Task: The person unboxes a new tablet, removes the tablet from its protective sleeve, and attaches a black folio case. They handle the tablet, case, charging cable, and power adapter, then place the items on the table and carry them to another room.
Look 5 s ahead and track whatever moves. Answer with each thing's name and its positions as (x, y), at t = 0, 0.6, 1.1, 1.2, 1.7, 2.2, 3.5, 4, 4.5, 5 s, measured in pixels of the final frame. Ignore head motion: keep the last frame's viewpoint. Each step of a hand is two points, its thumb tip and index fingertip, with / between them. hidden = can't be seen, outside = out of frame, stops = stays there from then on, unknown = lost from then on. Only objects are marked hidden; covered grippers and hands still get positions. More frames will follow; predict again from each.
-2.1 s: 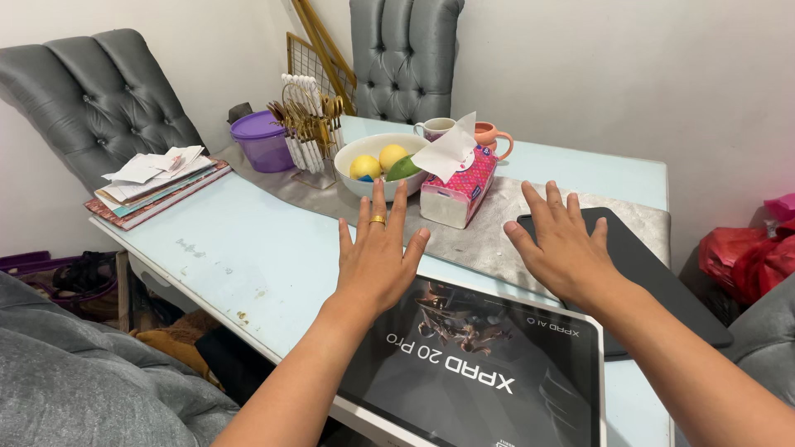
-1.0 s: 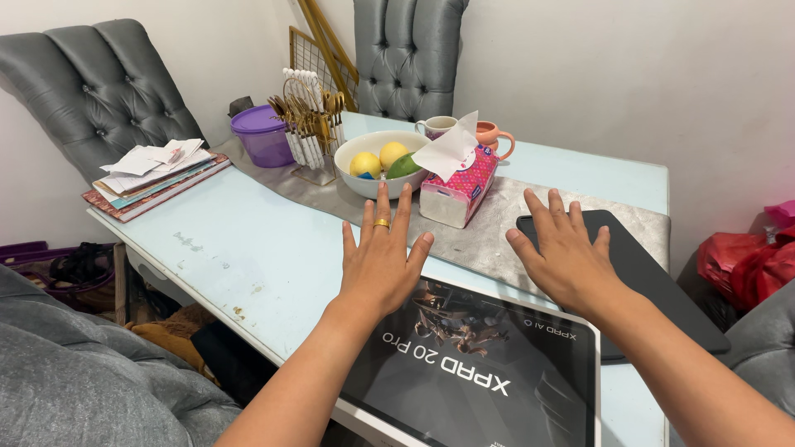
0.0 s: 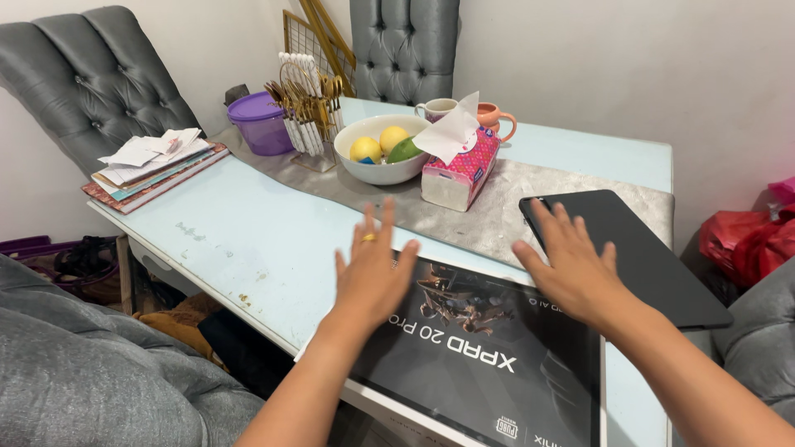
XPAD 20 Pro box lid: (460, 351) (459, 352) (444, 303) (444, 302) (453, 312) (453, 286) (430, 343) (378, 281) (393, 261) (403, 252)
white box base tray: hidden hidden hidden hidden hidden hidden (446, 278) (418, 240) (445, 252) (446, 252)
left hand: (413, 250)/(384, 206) (337, 299)/(339, 324) (335, 277)/(336, 303) (334, 277)/(332, 300) (359, 279)/(366, 300) (354, 291)/(346, 276) (328, 254)/(337, 279) (320, 154)/(327, 156) (375, 163)/(371, 111) (382, 159)/(358, 78)
right hand: (520, 249)/(542, 207) (594, 310)/(585, 324) (547, 251)/(546, 274) (545, 249)/(545, 269) (545, 273)/(531, 298) (563, 235)/(569, 187) (564, 349)/(546, 278) (527, 330)/(498, 279) (489, 267)/(522, 211) (498, 222)/(518, 191)

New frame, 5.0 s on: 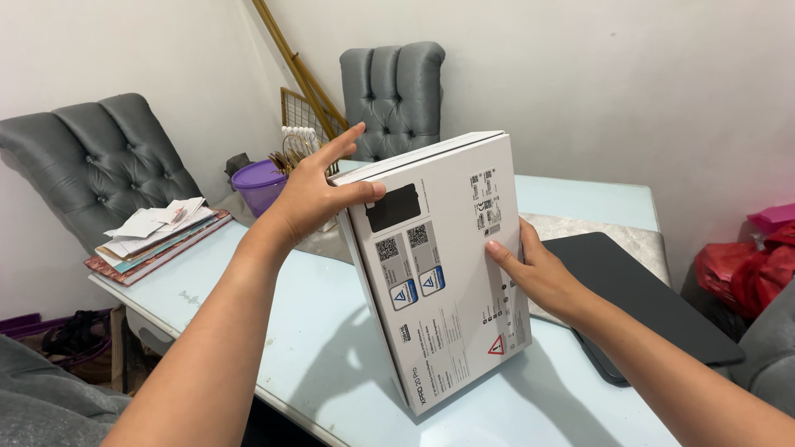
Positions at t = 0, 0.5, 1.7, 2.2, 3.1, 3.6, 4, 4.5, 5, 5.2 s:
XPAD 20 Pro box lid: (404, 273) (394, 319) (424, 323) (432, 322) (449, 348) (466, 346) (456, 341) (462, 334) (469, 242) (447, 179)
white box base tray: (445, 276) (429, 273) hidden hidden hidden hidden hidden hidden (442, 372) (442, 372)
left hand: (381, 194)/(358, 127) (354, 195)/(311, 163) (283, 240)/(287, 274) (335, 308)/(324, 314) (358, 307)/(357, 333) (357, 299)/(356, 312) (365, 300)/(377, 322) (359, 286)/(367, 309) (334, 206)/(357, 223) (282, 173)/(320, 179)
right hand: (491, 246)/(508, 217) (452, 280)/(474, 221) (418, 289)/(405, 230) (435, 257)/(439, 267) (563, 324)/(558, 353) (573, 306)/(570, 339) (562, 300)/(562, 327) (572, 294)/(572, 320) (588, 183)/(567, 212) (584, 89)/(570, 95)

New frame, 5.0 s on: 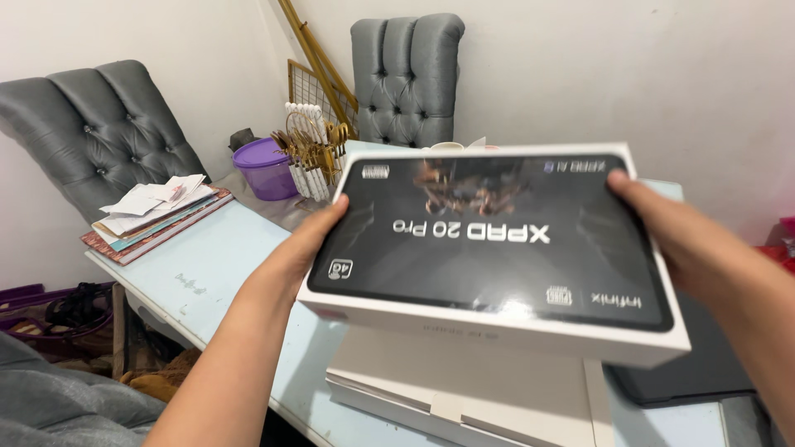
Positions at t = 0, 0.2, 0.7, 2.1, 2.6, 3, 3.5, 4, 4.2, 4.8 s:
XPAD 20 Pro box lid: (484, 238) (463, 172) (373, 216) (239, 278) (270, 285) stops
flat white Infinix cardboard box: (470, 366) (470, 366) (470, 366) (470, 366) (470, 366) (470, 366) (470, 366) (474, 328) (472, 328) (464, 320)
left hand: (343, 198)/(367, 216) (289, 163)/(329, 169) (246, 176)/(276, 222) (237, 300)/(183, 340) (285, 297)/(223, 335) (322, 304)/(277, 311) (372, 304)/(376, 318) (368, 307)/(364, 308) (367, 313)/(360, 301) (360, 317)/(361, 300)
right hand: (614, 177)/(589, 207) (619, 74)/(601, 81) (392, 263)/(371, 183) (563, 278)/(573, 241) (620, 345)/(620, 327) (630, 336)/(626, 346) (602, 333)/(602, 354) (578, 332)/(589, 353) (580, 325)/(592, 348) (600, 311)/(597, 316)

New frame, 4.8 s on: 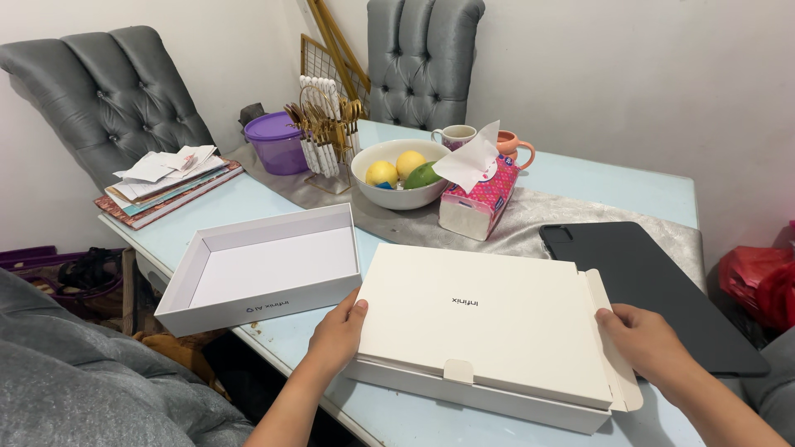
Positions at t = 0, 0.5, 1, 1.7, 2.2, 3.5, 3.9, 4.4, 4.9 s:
flat white Infinix cardboard box: (472, 310) (468, 307) (464, 250) (460, 287) (448, 300) (446, 216) (356, 151) (304, 205) (367, 229)
left hand: (362, 303)/(364, 286) (360, 299)/(362, 282) (345, 255)/(341, 229) (334, 280)/(335, 258) (335, 302)/(334, 281) (330, 246)/(345, 251) (260, 232)/(272, 237) (248, 268)/(258, 271) (287, 287)/(296, 298)
right hand: (604, 313)/(599, 318) (585, 295)/(582, 301) (585, 253)/(586, 232) (570, 326)/(582, 284) (560, 349)/(569, 305) (564, 180)/(551, 197) (541, 187)/(515, 197) (486, 284)/(489, 268) (481, 290)/(493, 271)

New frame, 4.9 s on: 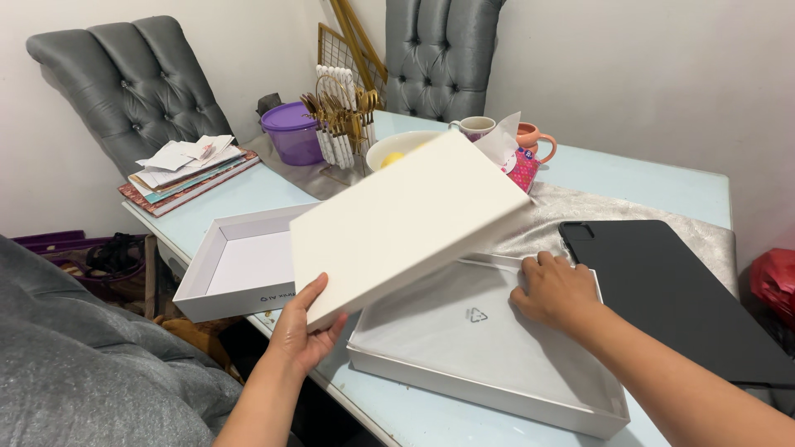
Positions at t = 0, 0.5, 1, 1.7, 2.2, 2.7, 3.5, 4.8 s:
flat white Infinix cardboard box: (404, 223) (439, 265) (431, 256) (346, 233) (298, 247) (291, 254) stops
tablet in white protective sleeve: (479, 323) (479, 323) (479, 323) (479, 323) (479, 323) (494, 322) (515, 318) (473, 218)
left hand: (323, 277)/(331, 288) (330, 296)/(339, 314) (324, 291)/(335, 311) (280, 295)/(294, 302) (281, 285)/(287, 290) (270, 293)/(220, 313) (419, 260)/(413, 268) (351, 184)/(355, 195)
right hand: (518, 292)/(531, 274) (526, 291)/(532, 265) (561, 271)/(557, 268) (568, 265)/(571, 272) (549, 275)/(550, 270) (564, 257)/(571, 254) (583, 242)/(583, 255) (573, 228)/(577, 234)

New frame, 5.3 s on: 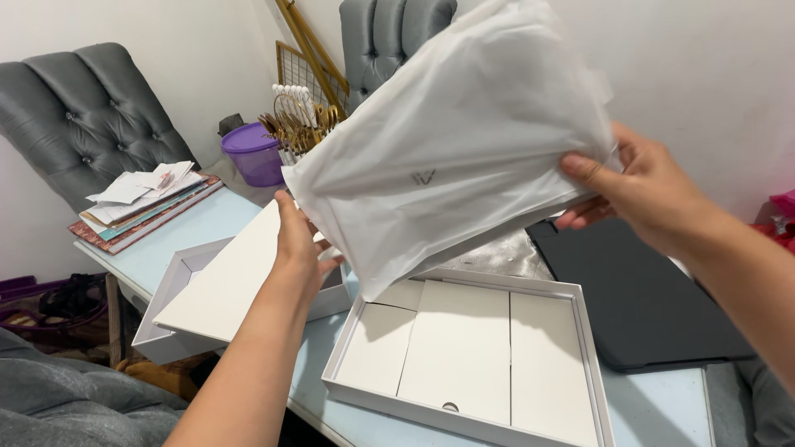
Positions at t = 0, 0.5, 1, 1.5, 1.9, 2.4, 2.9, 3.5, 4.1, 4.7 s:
tablet in white protective sleeve: (453, 155) (465, 258) (486, 259) (452, 255) (449, 241) (449, 235) (447, 234) (464, 232) (525, 156) (406, 278)
left hand: (279, 191)/(325, 195) (316, 234)/(351, 235) (350, 258)/(373, 266) (340, 255)/(356, 252) (334, 248)/(349, 245) (321, 242)/(349, 245) (314, 241)/(344, 243) (322, 220)/(360, 221) (323, 116)/(400, 144) (347, 278)/(386, 267)
right hand: (567, 161)/(560, 147) (614, 209)/(563, 206) (581, 210)/(559, 177) (582, 219)/(573, 221) (584, 209)/(564, 217) (578, 205)/(553, 211) (577, 192)/(555, 221) (570, 204)/(554, 222) (592, 161)/(605, 141) (483, 347)/(457, 281)

